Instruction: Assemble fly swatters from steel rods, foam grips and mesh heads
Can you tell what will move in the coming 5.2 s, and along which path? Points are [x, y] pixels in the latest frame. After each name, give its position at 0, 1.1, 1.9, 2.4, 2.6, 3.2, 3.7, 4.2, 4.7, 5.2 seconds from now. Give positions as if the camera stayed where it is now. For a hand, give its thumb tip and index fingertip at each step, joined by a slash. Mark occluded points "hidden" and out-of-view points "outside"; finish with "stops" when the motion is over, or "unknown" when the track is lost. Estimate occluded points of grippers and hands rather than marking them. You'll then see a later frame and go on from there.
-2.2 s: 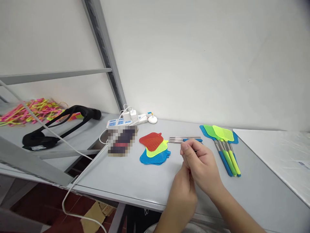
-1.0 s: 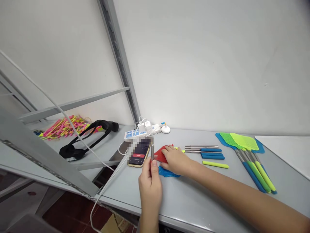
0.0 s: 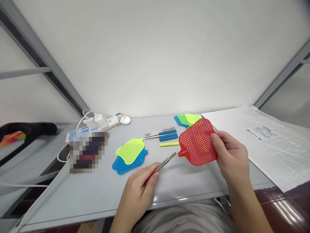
red mesh swatter head: [199, 142] [204, 149] [204, 150] [204, 151] [203, 152] [209, 157] [212, 149] [269, 136] [270, 142] [273, 156]
steel rod with red grip: [160, 167] [168, 172] [168, 173] [168, 174] [168, 174] [169, 186] [175, 179] [180, 171] [165, 171] [171, 175]
left hand: [158, 176]/[161, 167] [165, 180]/[169, 172] [165, 180]/[169, 171] [166, 180]/[169, 174] [166, 180]/[170, 173] [170, 193]/[176, 196] [173, 187]/[180, 180] [147, 190]/[149, 190] [100, 170]/[80, 160] [162, 166]/[174, 168]
right hand: [212, 137]/[207, 133] [216, 142]/[213, 137] [217, 144]/[214, 138] [215, 143]/[211, 138] [213, 144]/[208, 138] [215, 156]/[221, 146] [207, 158]/[202, 158] [240, 140]/[232, 146] [254, 141]/[241, 146] [179, 169]/[175, 175]

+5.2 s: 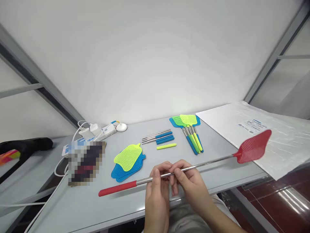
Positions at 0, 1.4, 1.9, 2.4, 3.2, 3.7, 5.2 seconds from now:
red mesh swatter head: [253, 147] hidden [281, 121] [291, 119] [251, 134] [239, 143] [237, 158]
steel rod with red grip: [167, 175] [179, 167] [148, 172] [152, 173] [173, 174] [151, 174] [164, 171]
left hand: [158, 167]/[170, 168] [113, 177]/[114, 201] unknown
right hand: [173, 169]/[171, 175] [199, 154]/[192, 162] [226, 138]/[218, 144] [239, 134]/[233, 142] [191, 160]/[183, 168] [230, 142]/[210, 140] [202, 154]/[176, 143]

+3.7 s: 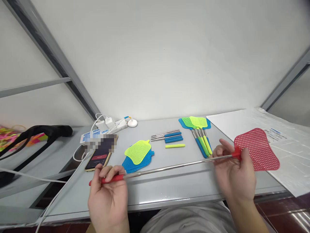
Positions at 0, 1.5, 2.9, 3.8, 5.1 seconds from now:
red mesh swatter head: [256, 150] [254, 166] [196, 121] stops
steel rod with red grip: [162, 169] [175, 169] [204, 133] [203, 134] [205, 142]
left hand: [102, 172]/[97, 169] [154, 153]/[165, 171] [173, 161]/[175, 159] [175, 162]/[176, 160] [174, 168]/[175, 163]
right hand: [246, 148]/[223, 143] [219, 155]/[192, 141] [208, 138]/[207, 136] [207, 140]/[204, 135] [179, 156]/[175, 155]

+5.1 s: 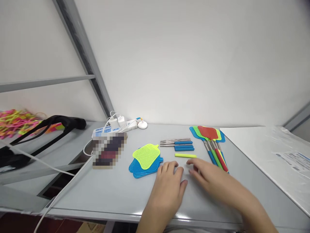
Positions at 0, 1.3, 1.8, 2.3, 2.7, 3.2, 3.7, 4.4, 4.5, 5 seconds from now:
lime green foam grip: [186, 155] [188, 158] [200, 164] [182, 161] [175, 156] [180, 161] [182, 164] [176, 171] [177, 168] [176, 158]
telescopic steel rod: hidden hidden [231, 158] [210, 125] [203, 133] [207, 140] [197, 149] [164, 142] [169, 143] [173, 133]
left hand: [185, 180]/[186, 174] [195, 174]/[190, 161] [196, 168]/[193, 164] [180, 146]/[180, 154] [183, 151]/[182, 158] [189, 155]/[189, 163] [190, 159]/[187, 169] [177, 149]/[182, 148] [180, 143]/[186, 144] [185, 126]/[191, 132]

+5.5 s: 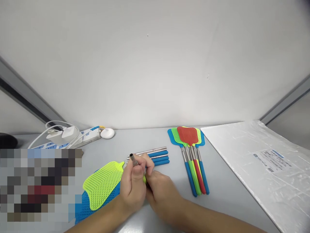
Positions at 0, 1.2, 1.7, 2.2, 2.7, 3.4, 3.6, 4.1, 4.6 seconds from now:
lime green foam grip: [144, 179] hidden [153, 182] [150, 187] [156, 176] [155, 182] [156, 182] [156, 185] [159, 186]
telescopic steel rod: [134, 161] [144, 174] [131, 161] [125, 175] [132, 165] [129, 179] [130, 182] [130, 187] [130, 190]
lime green mesh swatter head: [103, 184] [103, 184] [103, 184] [103, 188] [99, 184] [74, 205] [71, 210] [65, 217] [63, 222]
left hand: [137, 166]/[145, 174] [143, 177]/[152, 185] [87, 145]/[102, 150] [116, 170]/[111, 166] [107, 155]/[106, 160] [113, 163]/[92, 172] [113, 169]/[92, 177] [110, 179]/[88, 184] [109, 184]/[87, 187]
right hand: [143, 186]/[140, 185] [144, 188]/[135, 181] [149, 187]/[145, 185] [146, 188]/[145, 184] [150, 177]/[151, 177] [149, 180]/[150, 184] [150, 179]/[151, 184] [150, 186]/[150, 188] [153, 188]/[151, 186]

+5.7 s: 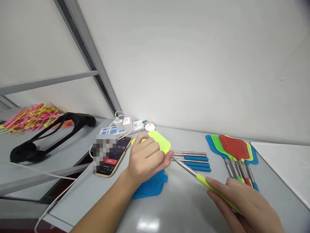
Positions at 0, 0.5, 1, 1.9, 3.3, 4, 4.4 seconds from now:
lime green foam grip: [216, 191] [212, 177] [212, 182] [213, 178] [276, 177] [288, 196] [276, 203]
telescopic steel rod: [185, 166] [190, 159] [183, 162] [190, 162] [201, 161] [209, 168] [195, 199]
lime green mesh swatter head: [154, 142] [155, 131] [151, 138] [156, 140] [130, 145] [146, 147] [120, 190]
left hand: [170, 152]/[159, 163] [157, 143]/[178, 149] [163, 141]/[177, 147] [172, 145]/[183, 156] [162, 144]/[161, 160] [162, 148]/[172, 156] [195, 182]/[198, 195]
right hand: [213, 191]/[204, 180] [220, 185]/[212, 175] [208, 182]/[198, 178] [216, 184]/[207, 173] [225, 169]/[223, 168] [232, 177]/[213, 169] [221, 202]/[205, 193]

